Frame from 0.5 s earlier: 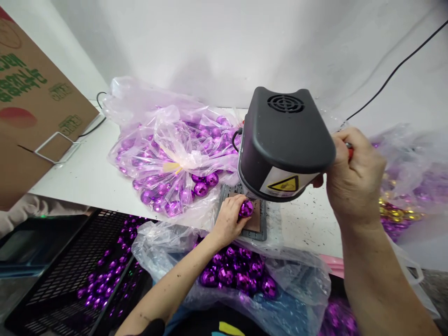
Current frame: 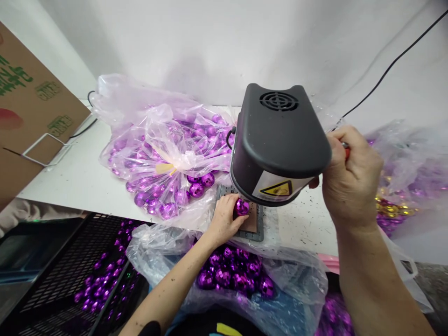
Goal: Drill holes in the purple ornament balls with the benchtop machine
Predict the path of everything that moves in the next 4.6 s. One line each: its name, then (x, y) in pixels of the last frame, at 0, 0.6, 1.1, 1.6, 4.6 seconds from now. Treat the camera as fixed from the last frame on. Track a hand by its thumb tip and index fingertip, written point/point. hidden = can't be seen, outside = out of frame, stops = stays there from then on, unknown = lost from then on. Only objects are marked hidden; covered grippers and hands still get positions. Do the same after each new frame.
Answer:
purple faceted ornament ball: (242, 206) (232, 200) (242, 208) (242, 206) hidden
left hand: (246, 213)/(243, 197) (237, 206)/(232, 192) (244, 213)/(241, 200) (247, 212)/(243, 201) (202, 193)/(201, 182)

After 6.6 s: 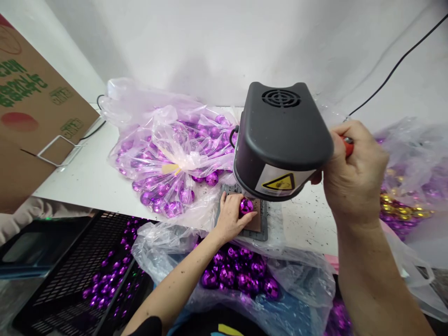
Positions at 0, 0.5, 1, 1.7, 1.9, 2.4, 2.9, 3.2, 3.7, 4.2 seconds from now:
purple faceted ornament ball: (212, 178) (212, 178) (212, 178) (212, 178) (212, 178) (212, 178) (210, 187) (207, 193) (231, 207) (244, 206)
drill press lever with red grip: (346, 147) (343, 198) (317, 233) (286, 220) (337, 204) (346, 147) (343, 148) (344, 148) stops
left hand: (252, 211)/(247, 198) (250, 211)/(248, 201) (251, 213)/(249, 201) (252, 212)/(248, 199) (252, 211)/(248, 201) (234, 265)/(233, 234) (219, 179)/(215, 179) (200, 185)/(212, 185) (238, 213)/(232, 196) (249, 214)/(245, 197)
right hand: (324, 128)/(318, 146) (318, 188)/(316, 185) (295, 222)/(293, 216) (281, 222)/(278, 214) (313, 200)/(314, 184) (318, 136)/(312, 148) (320, 133)/(309, 148) stops

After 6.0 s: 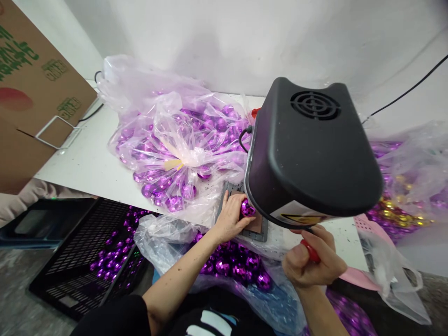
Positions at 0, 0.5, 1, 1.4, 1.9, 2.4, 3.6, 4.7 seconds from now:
purple faceted ornament ball: (204, 172) (204, 172) (204, 172) (212, 180) (226, 206) (241, 204) (245, 212) (247, 208)
drill press lever with red grip: (310, 251) (380, 208) (385, 194) (389, 183) (389, 176) (390, 174) (363, 234) (293, 237)
left hand: (253, 217)/(252, 199) (252, 217)/(250, 199) (222, 211)/(222, 192) (217, 184)/(216, 172) (226, 202)/(229, 198) (245, 213)/(242, 196) (252, 215)/(252, 201) (255, 216)/(252, 200)
right hand: (292, 238)/(290, 228) (358, 206)/(342, 190) (360, 172)/(343, 168) (365, 157)/(343, 166) (367, 149)/(341, 165) (378, 152)/(343, 164) (335, 220)/(329, 208) (288, 232)/(281, 226)

